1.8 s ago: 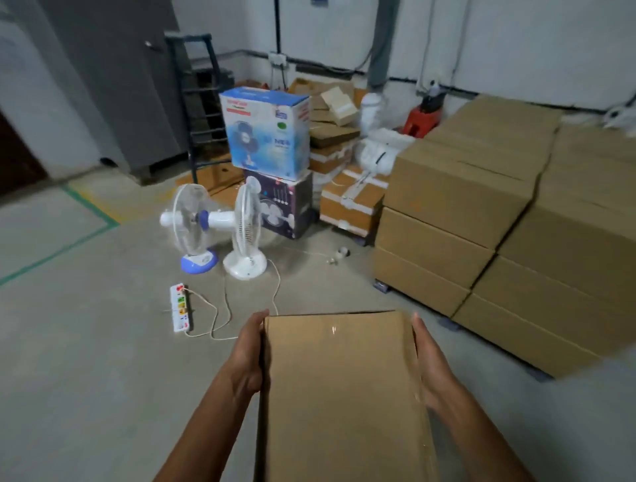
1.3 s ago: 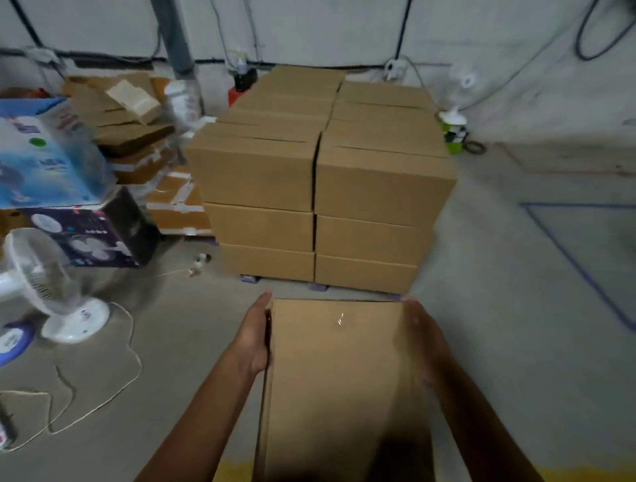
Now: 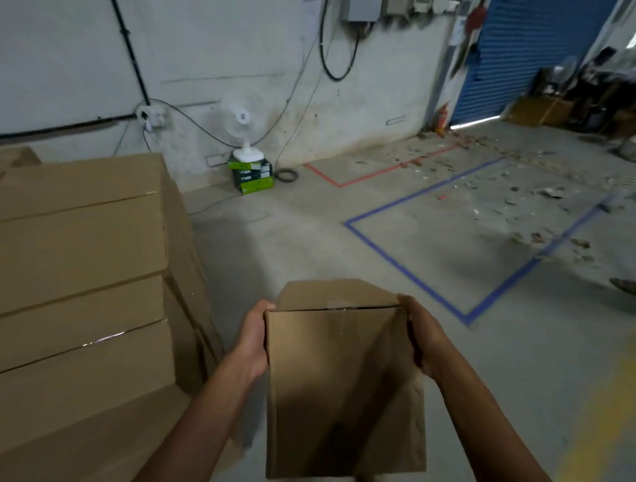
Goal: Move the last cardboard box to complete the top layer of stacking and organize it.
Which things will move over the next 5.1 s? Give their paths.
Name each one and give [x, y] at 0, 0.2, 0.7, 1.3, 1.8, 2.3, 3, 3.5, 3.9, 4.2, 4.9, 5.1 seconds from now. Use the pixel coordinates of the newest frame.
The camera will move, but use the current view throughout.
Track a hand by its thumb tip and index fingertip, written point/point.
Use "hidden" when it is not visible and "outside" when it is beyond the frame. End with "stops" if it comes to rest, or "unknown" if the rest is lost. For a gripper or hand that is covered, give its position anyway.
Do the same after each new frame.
long brown cardboard box: [344, 378] [345, 286] [302, 194] [245, 125] [209, 100] [168, 119] [137, 132] [124, 133] [125, 125] [121, 131] stops
left hand: [274, 306]/[278, 317] [290, 265]/[306, 259] [271, 195]/[269, 191] [225, 137]/[216, 132] [203, 115]/[189, 111] [172, 130]/[158, 128] [174, 146]/[168, 147] [171, 152]/[163, 153] [169, 150]/[136, 141] [166, 158]/[134, 152] [165, 155]/[136, 152] [160, 139]/[136, 150]
right hand: [398, 294]/[382, 310] [383, 248]/[395, 270] [331, 180]/[331, 184] [270, 120]/[270, 121] [232, 95]/[229, 105] [186, 114]/[187, 118] [166, 137]/[160, 142] [154, 138]/[146, 143] [171, 142]/[144, 135] [164, 148]/[140, 138] stops

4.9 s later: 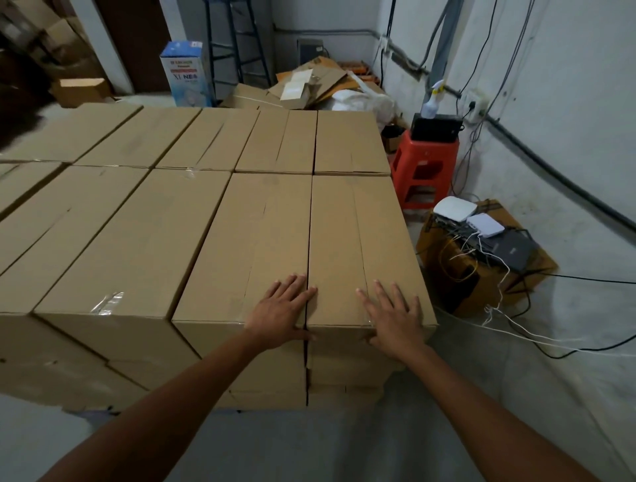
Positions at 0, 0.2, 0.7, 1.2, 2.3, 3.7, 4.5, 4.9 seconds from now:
long brown cardboard box: [362, 248] [364, 248] [367, 246] [371, 251] [364, 234] [358, 219] [354, 248] [355, 257]
left hand: [318, 336]/[314, 283] [325, 322]/[316, 281] [393, 273]/[383, 249] [442, 282]/[419, 291] [437, 223]/[417, 213] [395, 176]/[388, 165] [381, 198]/[356, 196] [403, 268]/[370, 277]
right hand: [366, 336]/[360, 283] [357, 336]/[361, 282] [417, 275]/[420, 270] [430, 340]/[421, 339] [408, 313]/[399, 318] [381, 240]/[373, 239] [385, 233]/[380, 233] [383, 240]/[378, 240]

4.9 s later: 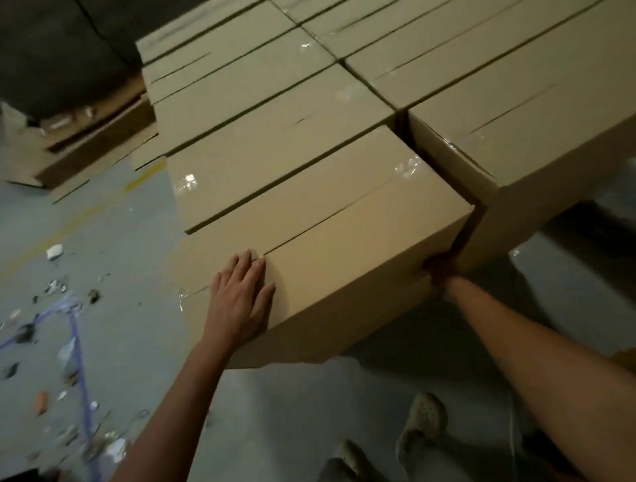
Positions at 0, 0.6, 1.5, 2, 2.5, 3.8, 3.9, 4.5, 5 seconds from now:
long brown cardboard box: [318, 238] [300, 254] [324, 235] [328, 223] [322, 230] [320, 221] stops
left hand: [272, 284]/[261, 259] [168, 306]/[189, 299] [245, 316]/[272, 310] [249, 308]/[277, 307] [213, 281]/[245, 277] [185, 216]/[212, 216] [186, 216]/[214, 216] [185, 211]/[214, 209] [180, 196]/[198, 197]
right hand: [426, 266]/[434, 262] [352, 267]/[374, 226] [355, 257]/[400, 226] [361, 253]/[405, 222] [359, 270]/[379, 241] [207, 214]/[222, 199] [208, 213]/[223, 196] [204, 210]/[221, 190] [195, 201]/[224, 180]

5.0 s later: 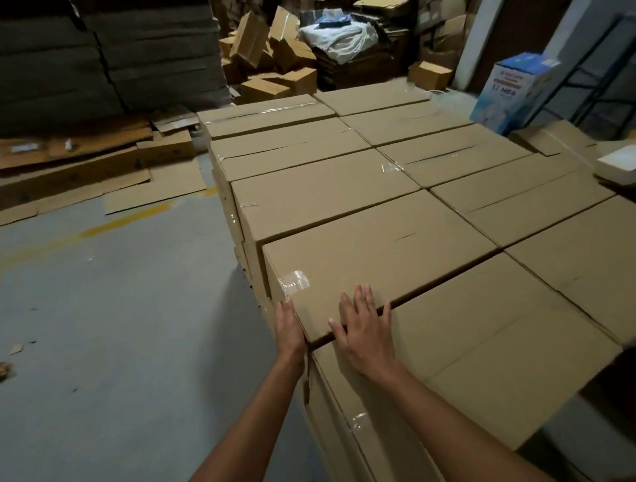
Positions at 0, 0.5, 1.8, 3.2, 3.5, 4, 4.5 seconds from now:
long brown cardboard box: [467, 358] [467, 358] [467, 358] [467, 358] [467, 358] [453, 365] [455, 361]
left hand: [288, 298]/[295, 297] [274, 296]/[276, 292] [261, 234]/[282, 237] [274, 235]/[270, 242] [277, 235]/[272, 206] [303, 353]/[356, 321] [330, 382]/[368, 363]
right hand: [335, 315]/[343, 289] [333, 319]/[351, 296] [272, 260]/[303, 250] [265, 254]/[288, 240] [269, 268]/[294, 239] [310, 365]/[372, 348] [336, 385]/[377, 373]

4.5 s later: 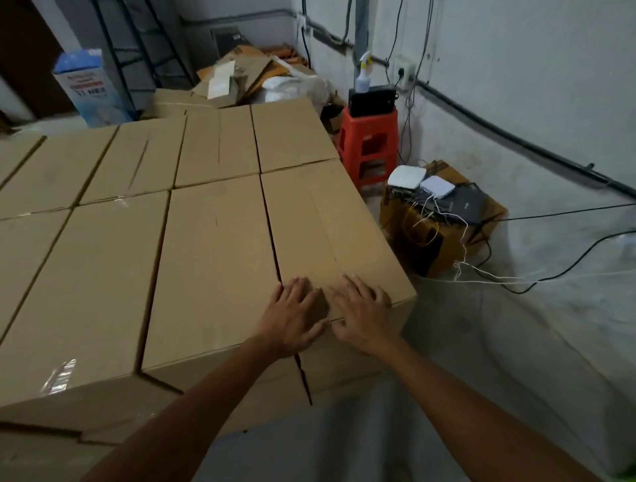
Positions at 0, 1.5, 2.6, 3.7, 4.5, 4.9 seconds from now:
long brown cardboard box: [330, 234] [304, 247] [329, 222] stops
left hand: [328, 319]/[317, 288] [400, 273]/[379, 252] [279, 302]/[264, 281] [107, 356]/[107, 343] [0, 430]/outside outside
right hand: [328, 318]/[327, 283] [388, 292]/[372, 307] [302, 303]/[307, 274] [173, 349]/[182, 316] [17, 412]/[17, 358] [2, 419]/outside

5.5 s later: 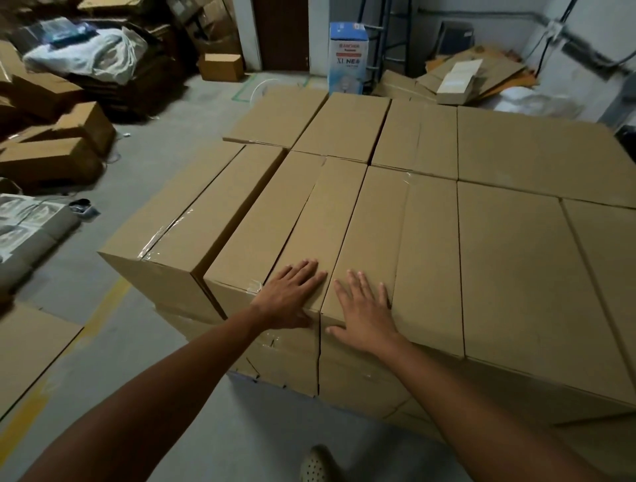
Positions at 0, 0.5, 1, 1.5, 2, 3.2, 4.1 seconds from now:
left hand: [315, 326]/[324, 266] [257, 294]/[260, 269] [251, 350]/[267, 342] [268, 347]/[284, 323] [269, 342]/[283, 320] [291, 178]/[282, 171] [292, 177]/[285, 173]
right hand: [326, 324]/[337, 274] [261, 306]/[265, 267] [251, 299]/[245, 265] [259, 303]/[244, 266] [257, 299]/[243, 267] [350, 172]/[359, 168] [358, 165]/[360, 162]

